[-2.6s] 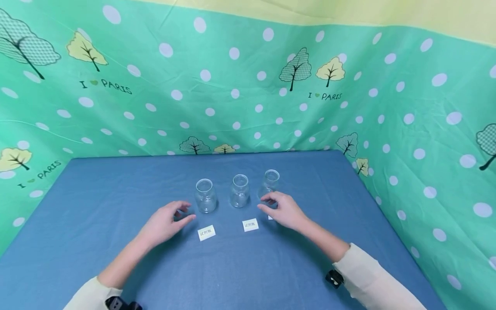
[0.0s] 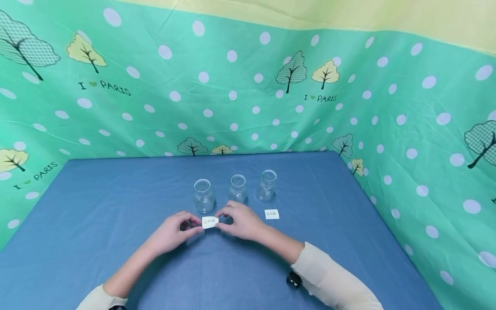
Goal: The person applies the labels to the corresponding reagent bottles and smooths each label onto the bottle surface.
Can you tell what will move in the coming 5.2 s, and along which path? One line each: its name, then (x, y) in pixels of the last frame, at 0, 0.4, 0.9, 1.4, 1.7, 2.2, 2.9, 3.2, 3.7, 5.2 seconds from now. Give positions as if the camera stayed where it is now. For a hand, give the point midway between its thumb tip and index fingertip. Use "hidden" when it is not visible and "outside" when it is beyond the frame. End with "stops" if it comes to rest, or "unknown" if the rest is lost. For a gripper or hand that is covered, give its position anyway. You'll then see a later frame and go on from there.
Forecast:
white printed adhesive label: (210, 222) (213, 220) (214, 218) (215, 220) (215, 221) (215, 222) (218, 221) (221, 219) (225, 211) (231, 209)
pale label backing paper: hidden hidden hidden hidden hidden hidden hidden hidden (218, 217) (208, 223)
left hand: (198, 229) (202, 229) (206, 227) (211, 228) (212, 227) (211, 226) (213, 226) (211, 227) (207, 226) (198, 230)
right hand: (211, 224) (215, 223) (215, 222) (214, 225) (214, 225) (214, 225) (217, 224) (222, 220) (228, 214) (236, 209)

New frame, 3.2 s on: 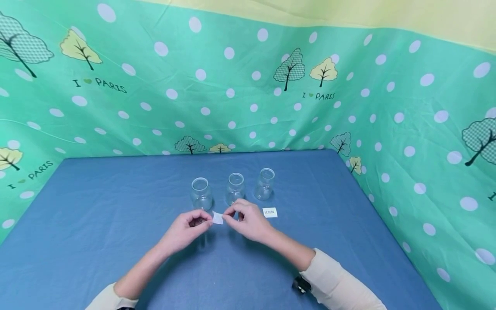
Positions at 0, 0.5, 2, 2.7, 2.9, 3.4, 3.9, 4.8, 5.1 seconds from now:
white printed adhesive label: (219, 218) (223, 210) (229, 208) (230, 209) (230, 209) (229, 210) (228, 212) (218, 219) (218, 219)
pale label backing paper: hidden (216, 215) (206, 222) (202, 228) stops
left hand: (209, 226) (205, 225) (196, 228) (190, 236) (190, 238) (188, 238) (195, 229) (212, 224) (212, 221)
right hand: (220, 219) (226, 213) (234, 208) (233, 210) (234, 209) (233, 210) (231, 212) (220, 220) (218, 222)

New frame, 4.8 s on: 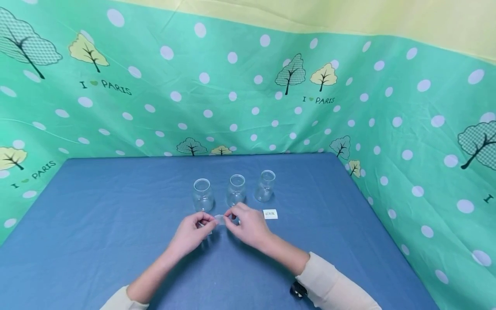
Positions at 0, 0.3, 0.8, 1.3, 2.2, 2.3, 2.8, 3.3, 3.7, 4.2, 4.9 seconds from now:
white printed adhesive label: (219, 220) (220, 219) (218, 218) (220, 216) (211, 212) (209, 210) (204, 208) stops
left hand: (213, 224) (213, 221) (212, 222) (209, 222) (202, 219) (200, 218) (195, 214) (193, 211) (193, 210) (193, 210) (190, 206)
right hand: (222, 220) (220, 222) (217, 225) (221, 221) (213, 214) (212, 213) (208, 209) (206, 208) (206, 207) (206, 205) (207, 202)

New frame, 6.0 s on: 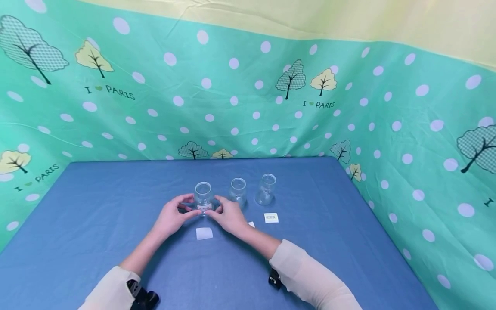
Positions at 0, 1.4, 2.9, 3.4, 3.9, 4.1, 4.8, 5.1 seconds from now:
left hand: (193, 204) (195, 219) (239, 231) (238, 232) (238, 232) (239, 229) (238, 225) (237, 224)
right hand: (206, 204) (222, 216) (250, 227) (249, 228) (249, 229) (249, 228) (249, 219) (246, 219)

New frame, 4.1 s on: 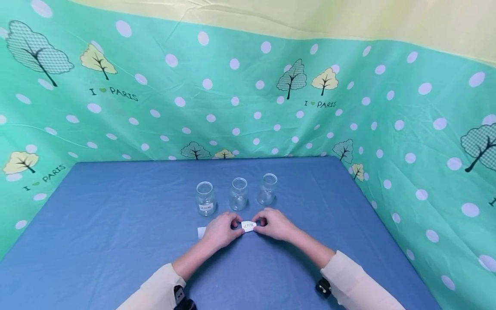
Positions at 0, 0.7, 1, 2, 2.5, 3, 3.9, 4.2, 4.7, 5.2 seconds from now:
white printed adhesive label: (249, 226) (248, 217) (246, 216) (242, 214) (245, 216) (253, 208) (260, 205) (258, 206) stops
pale label backing paper: hidden hidden hidden hidden hidden (246, 215) (249, 224) (248, 225) stops
right hand: (250, 228) (250, 219) (247, 218) (240, 219) (245, 218) (256, 208) (263, 205) (262, 205) (259, 207) (258, 208)

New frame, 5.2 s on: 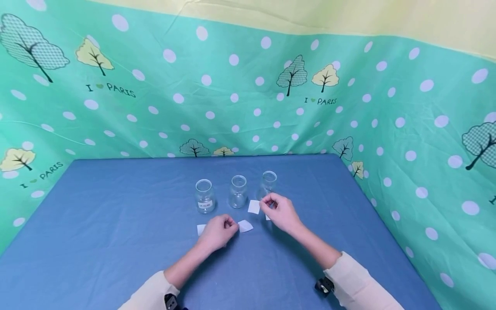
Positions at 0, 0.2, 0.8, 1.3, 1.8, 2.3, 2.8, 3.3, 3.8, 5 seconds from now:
white printed adhesive label: (254, 207) (254, 208) (246, 211) (243, 207) (243, 206) (244, 207) (241, 204) stops
left hand: (232, 228) (233, 222) (240, 215) (240, 212) (236, 212) (235, 212) (233, 208) (232, 206) (232, 205) (229, 196)
right hand: (258, 206) (257, 207) (248, 211) (242, 215) (244, 213) (247, 208) (244, 205) (244, 203) (244, 202) (242, 195)

